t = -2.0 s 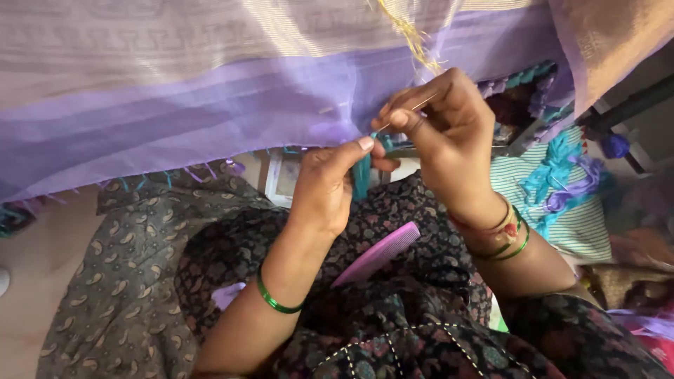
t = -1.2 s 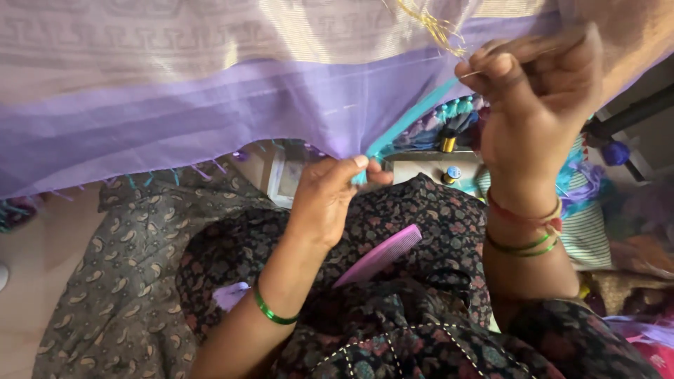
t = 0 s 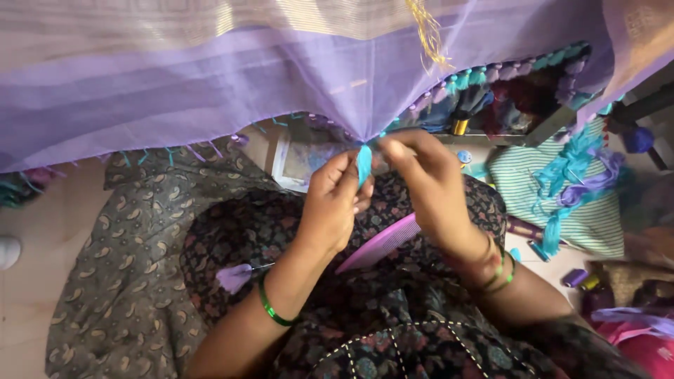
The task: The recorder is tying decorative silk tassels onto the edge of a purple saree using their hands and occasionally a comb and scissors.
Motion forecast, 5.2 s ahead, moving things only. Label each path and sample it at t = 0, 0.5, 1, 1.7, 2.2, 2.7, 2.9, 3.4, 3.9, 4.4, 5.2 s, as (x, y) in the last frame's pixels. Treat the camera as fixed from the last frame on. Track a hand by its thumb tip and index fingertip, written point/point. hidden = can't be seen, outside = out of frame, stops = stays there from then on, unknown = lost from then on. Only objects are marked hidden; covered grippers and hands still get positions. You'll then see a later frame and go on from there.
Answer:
teal silk thread bundle on a needle: (364, 164) (370, 149) (362, 160) (365, 153) (362, 160) (360, 167) (361, 153) (363, 153) (369, 172) (375, 180) (371, 179)
pink plastic comb: (380, 244) (380, 244) (370, 254) (448, 151) (435, 169) (440, 172) (432, 159) (362, 268) (367, 274) stops
purple saree with gold border: (311, 63) (318, 56) (354, 124) (322, 82) (312, 75) (308, 77) (314, 69) (314, 62) (307, 63) (313, 54) (307, 51)
left hand: (360, 161)/(375, 164) (354, 133)/(349, 127) (366, 137)/(373, 140) (367, 129)/(375, 135) (371, 134)/(378, 141) (369, 135)/(374, 141) (368, 133)/(371, 140) (366, 153)/(374, 155) (368, 181)/(356, 172) (374, 147)/(378, 148) (377, 152)/(385, 146)
right hand: (397, 146)/(388, 150) (379, 147)/(368, 160) (381, 219)/(375, 223) (430, 161)/(411, 141) (423, 172)/(404, 162) (409, 175)/(395, 175) (409, 167)/(395, 153) (372, 287)/(366, 264) (382, 144)/(371, 156) (389, 167)/(374, 170) (383, 156)/(367, 159)

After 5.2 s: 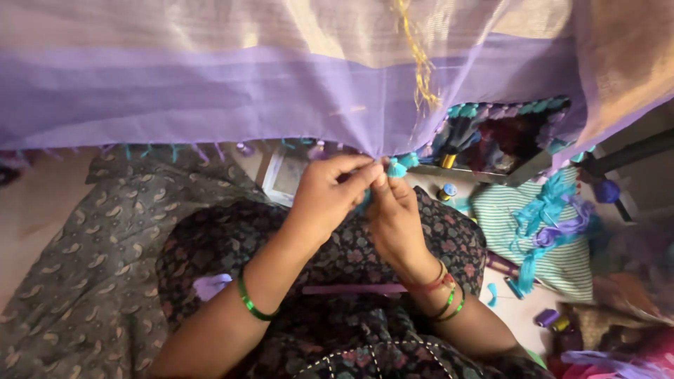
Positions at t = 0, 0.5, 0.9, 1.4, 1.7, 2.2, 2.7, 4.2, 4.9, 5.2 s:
teal silk thread bundle on a needle: (366, 196) (353, 188) (360, 181) (367, 184) (357, 187) hidden hidden (344, 187) (352, 174) (348, 165)
purple saree with gold border: (321, 72) (311, 63) (299, 55) (307, 56) (303, 67) (302, 86) (300, 92) (313, 82) (320, 79) (311, 73)
single gold thread strand: hidden hidden (413, 69) (379, 187) (360, 151) (351, 247) (358, 215) (364, 152) hidden hidden
left hand: (376, 172)/(383, 167) (365, 164)/(366, 163) (364, 161)/(364, 156) (373, 167)/(376, 167) (346, 157)/(357, 161) (358, 178)/(372, 172) (355, 168)/(366, 172) (358, 163)/(361, 159) (351, 164)/(344, 158) (350, 162)/(349, 155)
right hand: (380, 176)/(365, 177) (433, 144)/(438, 143) (423, 72)/(428, 68) (392, 204)/(389, 196) (519, 221)/(511, 209) (356, 221)/(341, 183) (349, 230)/(360, 187) (373, 150)/(376, 134) (352, 145)/(335, 134) (350, 137)/(353, 125)

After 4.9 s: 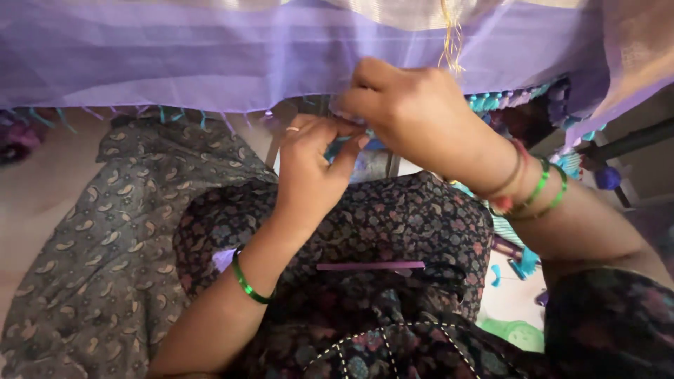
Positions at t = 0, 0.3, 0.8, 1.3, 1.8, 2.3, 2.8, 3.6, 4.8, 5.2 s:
teal silk thread bundle on a needle: (363, 149) (358, 141) (363, 148) (361, 154) (367, 152) (365, 159) (368, 143) (369, 161) (367, 153) (370, 169)
purple saree with gold border: (332, 47) (321, 43) (335, 52) (332, 55) (333, 60) (330, 61) (329, 63) (334, 58) (333, 57) (344, 61)
single gold thread strand: hidden hidden hidden hidden (378, 143) (368, 146) (369, 148) (372, 139) (369, 153) (380, 155)
left hand: (363, 139)/(355, 132) (360, 139)/(359, 131) (365, 145)/(361, 136) (369, 143)/(367, 139) (374, 160)/(361, 156) (358, 149)/(353, 142) (367, 158)/(360, 152) (364, 152)/(363, 145) (375, 173)/(374, 160) (360, 154)/(364, 143)
right hand: (365, 118)/(348, 106) (365, 108)/(369, 94) (391, 150)/(375, 147) (388, 120)/(392, 107) (382, 141)/(376, 141) (377, 142)/(375, 144) (375, 142)/(375, 139) (388, 141)/(388, 128) (377, 158)/(377, 157) (394, 159)/(393, 155)

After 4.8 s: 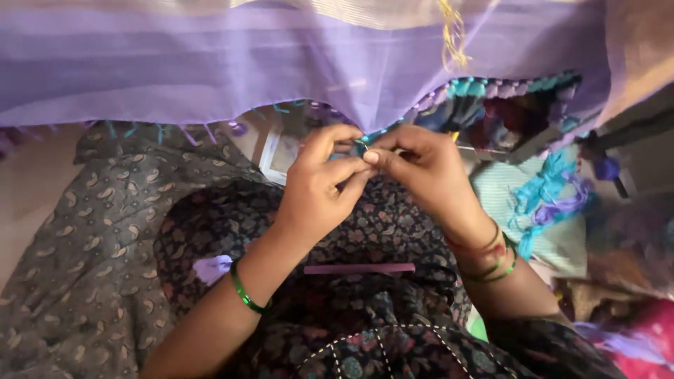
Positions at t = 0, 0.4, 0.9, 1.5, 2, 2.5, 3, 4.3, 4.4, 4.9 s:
teal silk thread bundle on a needle: (361, 151) (365, 167) (358, 164) (363, 150) (353, 159) (372, 179) (367, 170) (359, 131) (359, 119) (358, 112)
black-handled scissors: hidden hidden hidden hidden hidden hidden hidden (452, 299) (448, 292) (417, 185)
purple saree with gold border: (326, 53) (338, 56) (328, 54) (329, 56) (322, 55) (337, 56) (327, 62) (318, 49) (321, 48) (314, 35)
single gold thread strand: (363, 151) (375, 153) (365, 148) (368, 147) (376, 154) (385, 162) (371, 154) hidden hidden hidden
left hand: (369, 171)/(368, 158) (354, 152)/(357, 141) (348, 137)/(339, 141) (365, 153)/(361, 149) (354, 148)/(343, 145) (378, 165)/(376, 155) (342, 144)/(346, 147) (353, 109)/(351, 111) (352, 108)/(347, 114) (343, 110)/(335, 116)
right hand: (371, 156)/(371, 155) (389, 157)/(388, 153) (401, 160)/(374, 152) (378, 141)/(377, 128) (369, 153)/(358, 133) (392, 161)/(392, 153) (385, 150)/(398, 145) (487, 333)/(464, 307) (480, 330)/(458, 304) (458, 239)/(444, 242)

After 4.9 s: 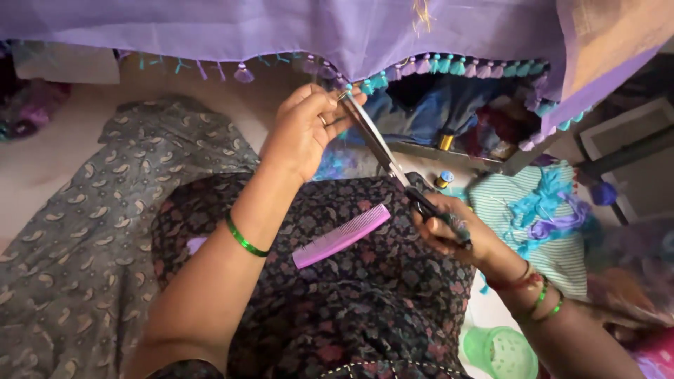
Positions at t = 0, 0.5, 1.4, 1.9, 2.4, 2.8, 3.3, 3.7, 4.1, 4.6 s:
teal silk thread bundle on a needle: (344, 100) (347, 97) (357, 112) (355, 113) (349, 108) (348, 105) (342, 111) (342, 117) (308, 155) (326, 149)
black-handled scissors: (400, 175) (432, 165) (428, 151) (441, 144) (453, 156) (458, 154) (417, 127) (405, 123) (445, 215) hidden
purple saree with gold border: (305, 27) (310, 24) (306, 23) (307, 23) (311, 21) (300, 21) (282, 19) stops
left hand: (331, 98)/(324, 104) (349, 93)/(347, 85) (355, 100)/(361, 92) (353, 94)/(366, 85) (363, 83)/(360, 77) (351, 86)/(356, 88) (342, 102)/(352, 105) (345, 103)/(351, 107) (308, 139)/(314, 139) (314, 129)/(326, 129)
right hand: (436, 225)/(425, 232) (426, 216)/(449, 201) (421, 196)/(451, 183) (431, 192)/(457, 182) (457, 209)/(481, 185) (462, 211)/(487, 184) (428, 172)/(447, 136) (414, 167)/(435, 140) (439, 240)/(443, 222) (350, 205)/(347, 179)

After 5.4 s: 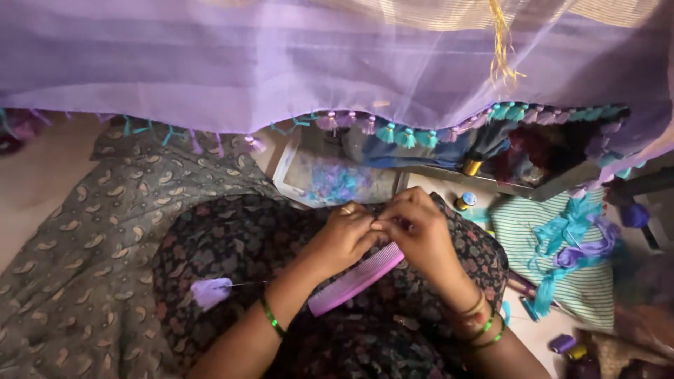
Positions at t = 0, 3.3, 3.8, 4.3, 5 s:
purple saree with gold border: (353, 61) hidden hidden (408, 62) (408, 62)
right hand: (382, 222)/(386, 216) outside unknown

